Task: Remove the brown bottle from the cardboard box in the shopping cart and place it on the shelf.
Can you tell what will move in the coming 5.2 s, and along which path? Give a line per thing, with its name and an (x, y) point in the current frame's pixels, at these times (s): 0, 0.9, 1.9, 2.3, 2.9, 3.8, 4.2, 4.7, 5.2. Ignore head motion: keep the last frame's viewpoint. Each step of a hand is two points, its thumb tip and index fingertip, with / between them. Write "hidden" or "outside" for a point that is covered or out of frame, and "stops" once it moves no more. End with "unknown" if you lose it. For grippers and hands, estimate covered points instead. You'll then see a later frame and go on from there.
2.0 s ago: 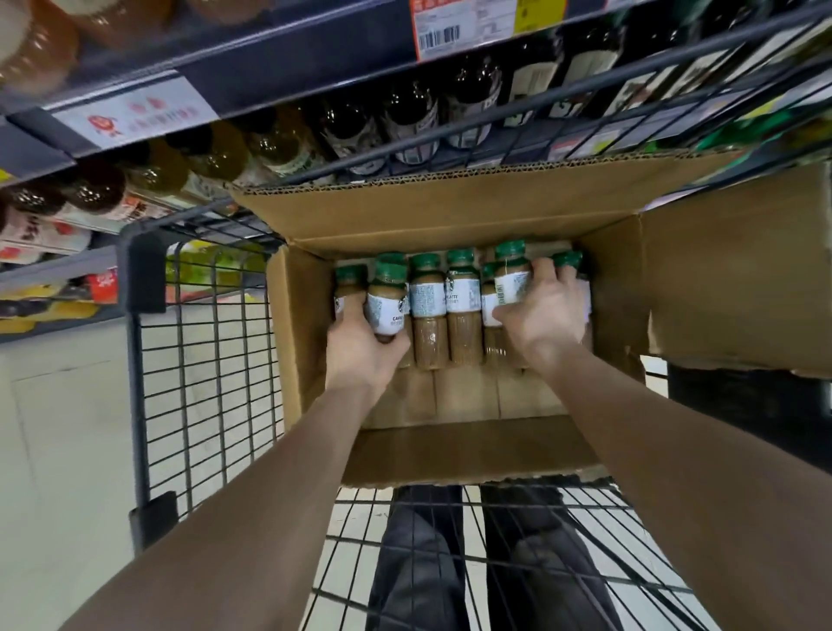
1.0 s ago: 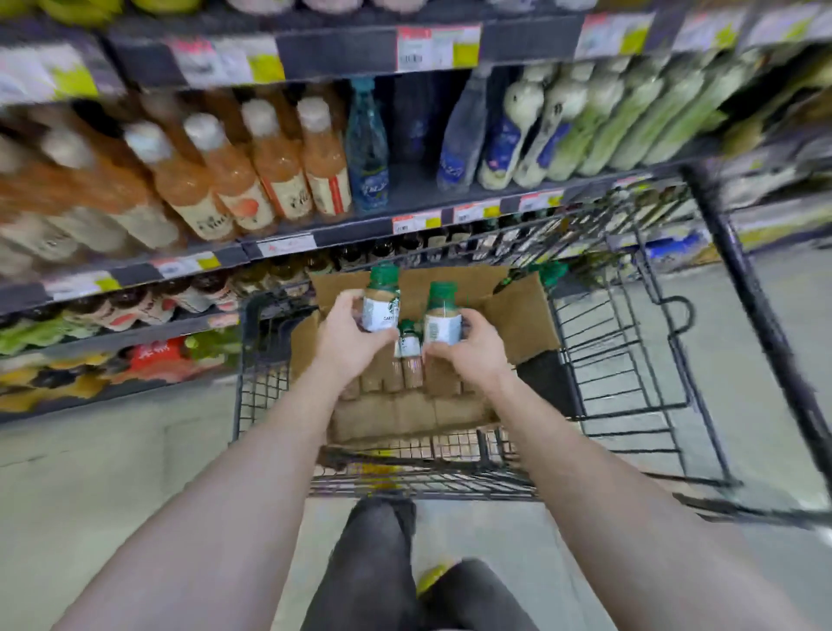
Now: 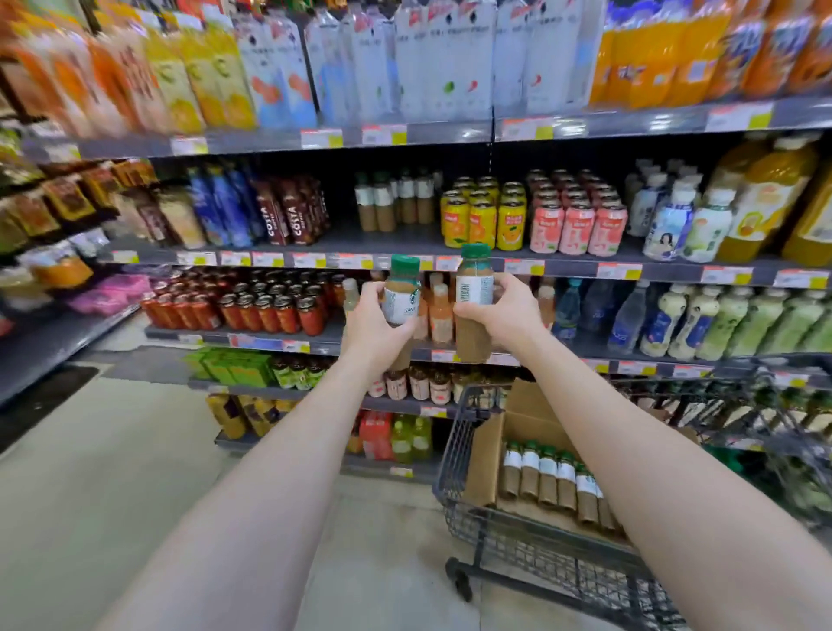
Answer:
green-capped brown coffee bottle: (400, 307) (314, 235) (359, 213) (361, 209) (388, 212) (421, 200) (422, 200) (425, 202) (425, 206)
green-capped brown coffee bottle: (473, 302) (369, 239) (401, 210) (405, 206) stops
left hand: (419, 318)/(389, 286) (326, 244)/(311, 221) (370, 213)/(355, 200) (370, 211)/(358, 199) (393, 215)/(385, 203) (406, 210)/(414, 209) (406, 211)/(412, 208) (402, 221)/(405, 218) (388, 239)/(389, 230)
right hand: (454, 305)/(479, 280) (349, 240)/(377, 221) (389, 215)/(408, 205) (395, 207)/(410, 198) (396, 230)/(400, 214) (415, 216)/(427, 204) (418, 214)/(430, 204) (418, 219)/(432, 215) (414, 230)/(422, 220)

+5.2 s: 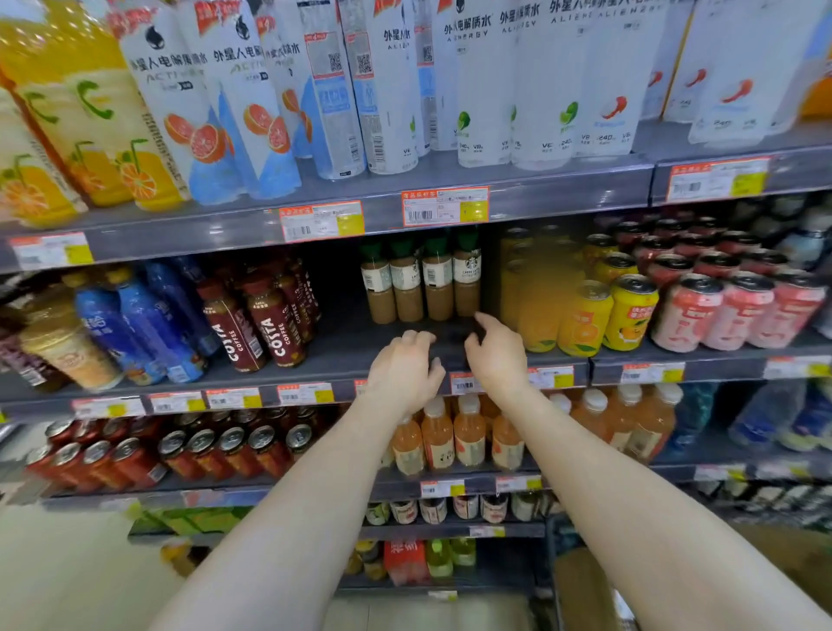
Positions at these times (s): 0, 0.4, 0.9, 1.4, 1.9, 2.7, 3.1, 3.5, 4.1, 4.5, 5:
green-capped brown coffee bottle: hidden hidden (636, 611) (636, 611) (636, 611) (636, 611) (631, 613) (630, 623) outside (719, 623) outside
green-capped brown coffee bottle: hidden hidden outside outside outside outside (769, 628) outside outside (816, 617) outside
left hand: (438, 357)/(431, 335) (439, 497)/(427, 468) outside outside outside (681, 617)/(649, 597) (656, 601)/(616, 565) (662, 615)/(616, 575) outside/(673, 593) outside/(713, 591) outside
right hand: (474, 334)/(479, 311) (522, 497)/(526, 461) outside outside outside outside outside/(770, 626) outside/(770, 616) outside/(754, 615) (805, 629)/(807, 592) outside

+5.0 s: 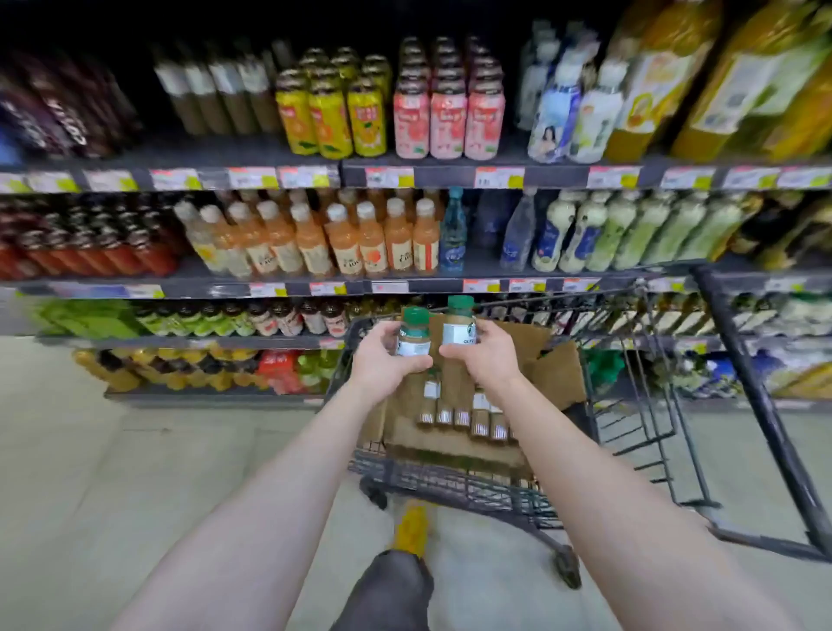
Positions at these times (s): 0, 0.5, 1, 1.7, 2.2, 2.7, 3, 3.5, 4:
green-capped brown coffee bottle: (413, 354) (221, 290) (16, 203) (61, 142) (103, 113) (114, 118) (126, 121) (156, 108) (197, 109)
green-capped brown coffee bottle: (458, 346) (290, 269) (99, 191) (136, 131) (167, 110) (181, 110) (186, 107) (184, 98) (184, 98)
left hand: (431, 361)/(402, 328) (242, 283)/(194, 246) (22, 193)/outside (59, 135)/(36, 102) (102, 99)/(79, 76) (111, 104)/(91, 80) (118, 106)/(107, 86) (135, 88)/(126, 64) (181, 107)/(168, 93)
right hand: (435, 352)/(463, 329) (252, 277)/(283, 233) (27, 188)/(74, 144) (80, 121)/(122, 87) (125, 95)/(158, 69) (150, 101)/(169, 83) (159, 100)/(173, 81) (155, 124)/(160, 98) (186, 121)/(197, 101)

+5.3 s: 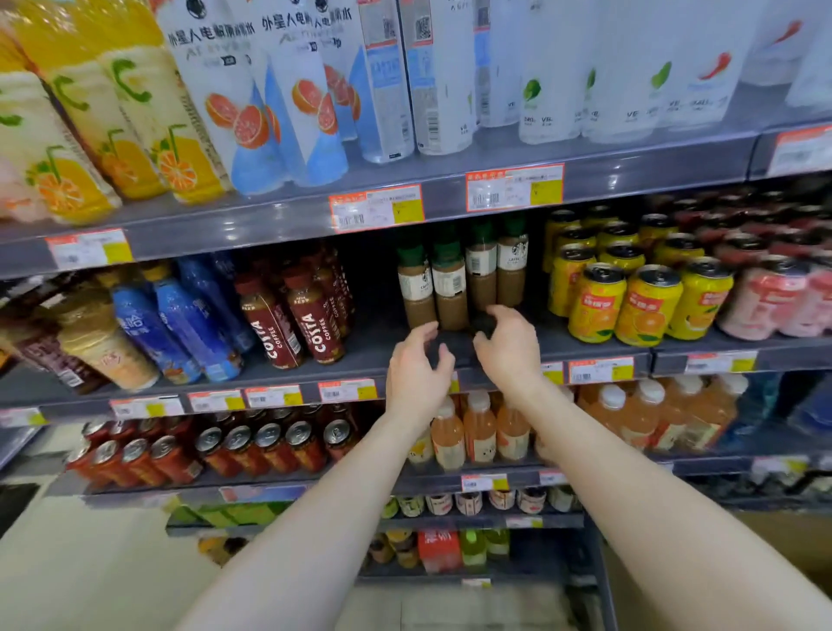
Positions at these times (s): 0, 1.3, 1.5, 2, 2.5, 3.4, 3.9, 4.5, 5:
green-capped brown coffee bottle: hidden hidden (714, 601) (714, 601) (714, 601) (691, 623) outside (741, 605) (799, 611)
green-capped brown coffee bottle: hidden (708, 608) (708, 608) (708, 608) (708, 608) (702, 614) (702, 624) (787, 623) outside
left hand: (443, 348)/(435, 325) outside outside outside/(779, 626) (733, 612)/(707, 604) (696, 617)/(679, 621) (701, 625)/(668, 621) (769, 615)/(717, 590) outside/(761, 567)
right hand: (482, 333)/(489, 308) outside outside outside (779, 630)/(775, 630) (709, 613)/(711, 611) (698, 623)/(698, 609) (775, 623)/(782, 597) outside

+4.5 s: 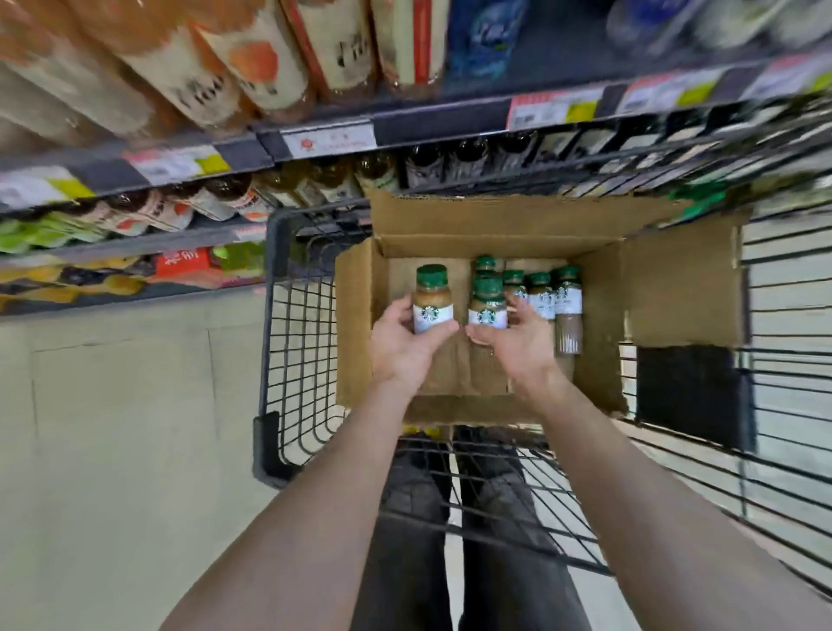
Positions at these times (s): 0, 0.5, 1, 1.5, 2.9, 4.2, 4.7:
green-capped brown coffee bottle: (433, 319) (354, 412) hidden hidden hidden hidden hidden
green-capped brown coffee bottle: (487, 325) (465, 339) outside hidden hidden hidden hidden
left hand: (459, 325)/(424, 302) (413, 385)/(344, 314) unknown
right hand: (466, 331)/(499, 299) (416, 380)/(474, 295) unknown

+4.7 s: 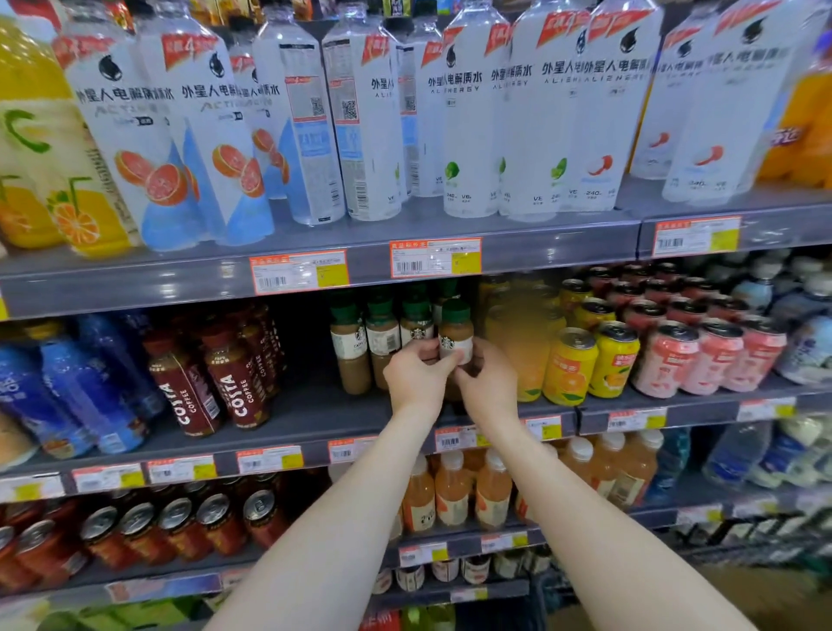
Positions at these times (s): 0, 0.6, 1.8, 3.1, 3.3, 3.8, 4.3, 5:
green-capped brown coffee bottle: (455, 349) (453, 334) (465, 397) hidden hidden hidden hidden hidden
left hand: (460, 352)/(443, 345) (447, 337)/(440, 340) outside outside outside outside outside outside
right hand: (455, 362)/(466, 340) (449, 355)/(457, 330) outside outside outside outside outside outside

